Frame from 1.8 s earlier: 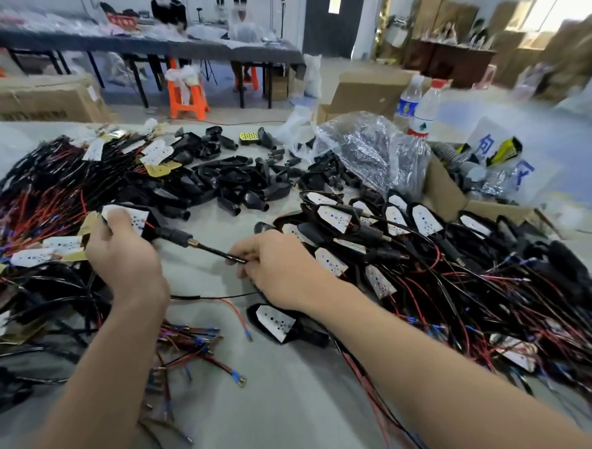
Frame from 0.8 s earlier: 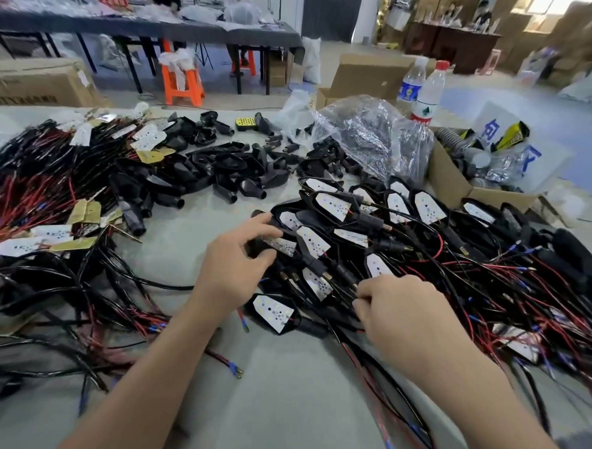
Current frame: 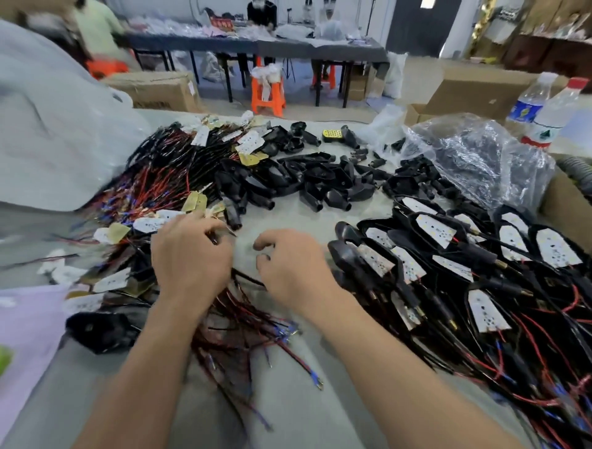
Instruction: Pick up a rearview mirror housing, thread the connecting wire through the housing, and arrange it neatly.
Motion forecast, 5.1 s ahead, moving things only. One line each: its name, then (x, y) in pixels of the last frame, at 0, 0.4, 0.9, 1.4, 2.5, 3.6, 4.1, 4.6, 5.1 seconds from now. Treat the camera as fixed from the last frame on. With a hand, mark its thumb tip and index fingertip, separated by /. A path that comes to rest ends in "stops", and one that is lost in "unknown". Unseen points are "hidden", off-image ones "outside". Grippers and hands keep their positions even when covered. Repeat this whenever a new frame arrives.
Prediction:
black and red connecting wire with white LED board: hidden hidden (259, 209) (320, 182) (372, 192) (380, 211) (368, 212) (373, 215) (361, 219)
black plastic mirror housing: hidden hidden hidden hidden (267, 241) (273, 230) (274, 227) (276, 223) (279, 222)
left hand: (223, 235)/(223, 224) (199, 246)/(189, 206) (188, 238)/(194, 215) (195, 225)/(194, 221) (250, 248)/(272, 235) (282, 241)/(249, 199) (274, 233)/(254, 204) (263, 238)/(275, 211) (282, 220)/(280, 195)
right hand: (263, 254)/(256, 248) (219, 245)/(227, 256) (276, 221)/(265, 222) (319, 197)/(315, 193) (357, 194)/(358, 193) (357, 219)/(360, 209) (349, 219)/(349, 213) (363, 221)/(356, 209) (343, 219)/(342, 210)

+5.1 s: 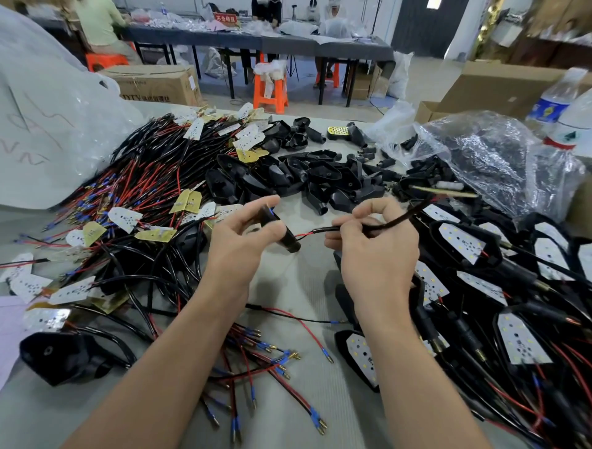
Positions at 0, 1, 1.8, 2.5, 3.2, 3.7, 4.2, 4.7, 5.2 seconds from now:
black and red connecting wire with white LED board: (375, 228) (383, 203) (376, 207) (374, 210) (329, 212) (299, 220) (249, 215) (286, 213) (303, 222)
black plastic mirror housing: (278, 229) (258, 238) (270, 254) (284, 258) (289, 248) (290, 257) (251, 233) (235, 202) (245, 200)
left hand: (282, 226)/(279, 197) (249, 210)/(261, 199) (271, 224)/(299, 220) (285, 227)/(302, 219) (282, 217)/(302, 209) (307, 247)/(328, 232) (255, 214)/(258, 189) (220, 199)/(224, 197) (253, 206)/(247, 180)
right hand: (353, 228)/(352, 217) (343, 210)/(334, 210) (353, 206)/(346, 206) (345, 212)/(342, 209) (285, 254)/(292, 243) (288, 246)/(295, 200) (283, 264)/(270, 265) (340, 237)/(321, 226) (340, 223)/(352, 182)

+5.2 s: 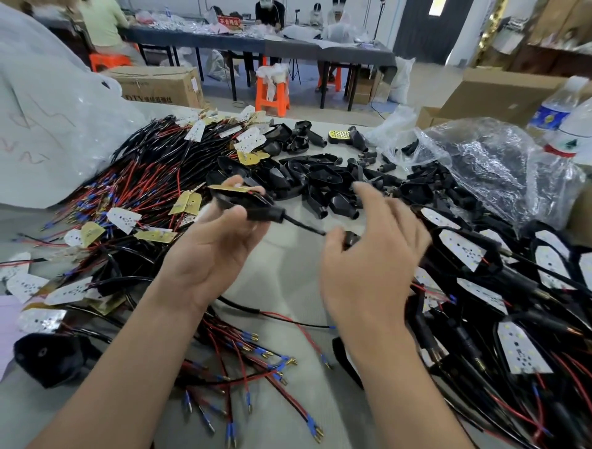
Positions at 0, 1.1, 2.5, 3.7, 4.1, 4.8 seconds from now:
black and red connecting wire with white LED board: (303, 226) (301, 237) (307, 240) (297, 252) (238, 266) (245, 282)
black plastic mirror housing: (246, 204) (249, 206) (251, 235) (313, 307) (326, 339) (350, 337)
left hand: (253, 210)/(248, 183) (256, 224)/(261, 179) (246, 211)/(265, 209) (270, 226)/(281, 255) (238, 212)/(254, 215) (248, 223)/(265, 229)
right hand: (340, 229)/(353, 188) (302, 251)/(306, 264) (312, 238)/(301, 240) (295, 243)/(273, 239) (271, 307)/(249, 312) (369, 251)/(370, 248)

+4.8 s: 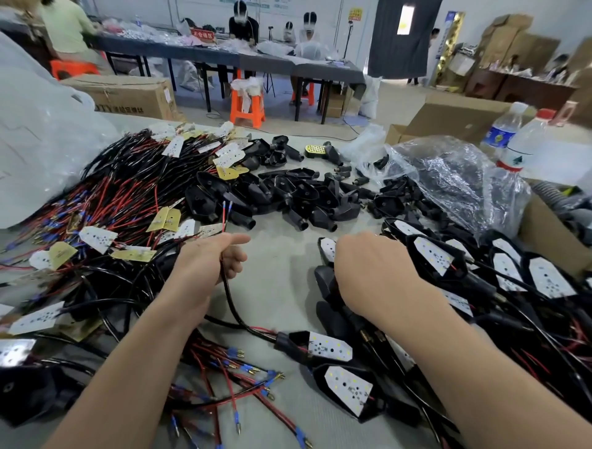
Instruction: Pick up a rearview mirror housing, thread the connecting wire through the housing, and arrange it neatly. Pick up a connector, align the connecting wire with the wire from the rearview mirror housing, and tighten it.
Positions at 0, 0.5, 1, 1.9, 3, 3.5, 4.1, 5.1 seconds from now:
black and red connecting wire with white LED board: (228, 298) (240, 310) (251, 305) (256, 311) (244, 317) (242, 325) (241, 321) (249, 307)
black cylindrical connector with brass thread: hidden hidden hidden hidden (320, 233) (322, 236) (315, 235) (291, 252)
left hand: (230, 239)/(248, 245) (250, 246)/(254, 239) (251, 252)/(256, 244) (264, 257)/(271, 253) (257, 244)/(267, 252) (258, 248)/(271, 252) (257, 244)/(267, 245) (279, 252)/(281, 252)
right hand: (348, 263)/(350, 261) (235, 281)/(234, 269) (318, 211)/(312, 217) (364, 211)/(362, 214) (327, 235)/(327, 220) (328, 238)/(329, 221) (323, 237)/(329, 225) (295, 259)/(304, 246)

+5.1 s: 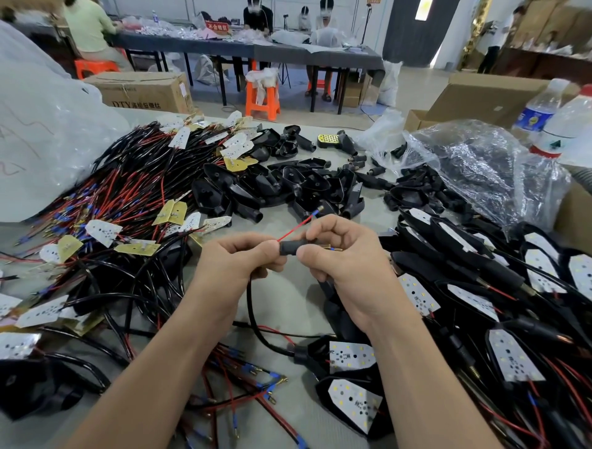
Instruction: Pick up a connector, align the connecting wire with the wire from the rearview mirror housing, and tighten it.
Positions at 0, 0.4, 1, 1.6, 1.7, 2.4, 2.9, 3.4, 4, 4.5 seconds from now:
black and red connecting wire with white LED board: (250, 305) (247, 310) (258, 305) (260, 304) (271, 301) (276, 292) stops
black cylindrical connector with brass thread: (294, 247) (295, 246) (299, 235) (292, 251) (299, 244) (307, 236) (302, 234) (302, 234) (309, 230) (306, 235)
left hand: (283, 247)/(285, 247) (280, 234)/(296, 241) (277, 239)/(284, 240) (220, 206)/(234, 210) (238, 212)/(236, 229) (266, 231)/(264, 227) (261, 227)/(260, 223) (256, 218)/(262, 220) (265, 232)/(263, 228) (268, 235)/(267, 228)
right hand: (298, 255)/(308, 241) (298, 251)/(300, 237) (335, 207)/(313, 211) (311, 231)/(293, 242) (321, 228)/(301, 234) (332, 220)/(311, 225) (327, 218)/(305, 224) (326, 219)/(305, 222) (332, 217)/(312, 220) (327, 219)/(311, 223)

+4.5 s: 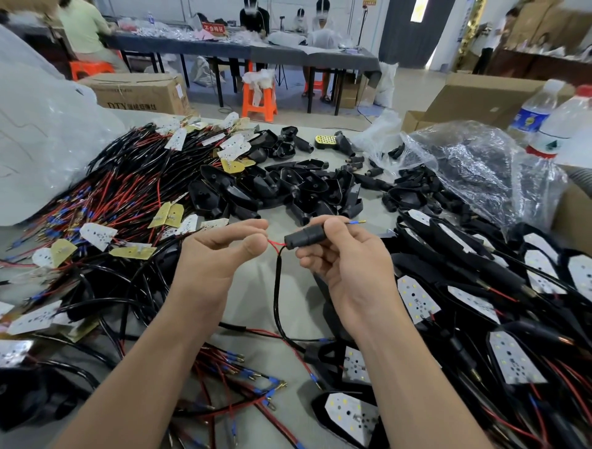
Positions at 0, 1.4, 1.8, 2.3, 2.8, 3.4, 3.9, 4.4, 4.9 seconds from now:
black and red connecting wire with white LED board: (277, 296) (268, 312) (272, 304) (279, 297) (272, 281) (283, 295) (343, 241) (334, 220) (391, 213)
black plastic mirror housing: (340, 362) (340, 362) (340, 362) (340, 362) (340, 362) (342, 380) (267, 354) (261, 343) (275, 271)
black cylindrical connector with brass thread: (304, 237) (305, 245) (301, 244) (319, 229) (322, 231) (311, 247) (315, 258) (301, 248) (345, 222)
left hand: (267, 237)/(265, 230) (291, 259)/(287, 277) (284, 261)/(288, 267) (285, 278)/(289, 287) (277, 267)/(285, 265) (317, 261)/(322, 273) (303, 266)/(310, 294) (294, 258)/(310, 279) (292, 269)/(300, 266)
right hand: (326, 221)/(310, 225) (321, 223)/(314, 232) (315, 222)/(309, 229) (340, 212)/(332, 219) (347, 213)/(331, 215) (333, 212)/(317, 215) (425, 203)/(413, 200) (342, 221)/(329, 219) (355, 211)/(349, 209)

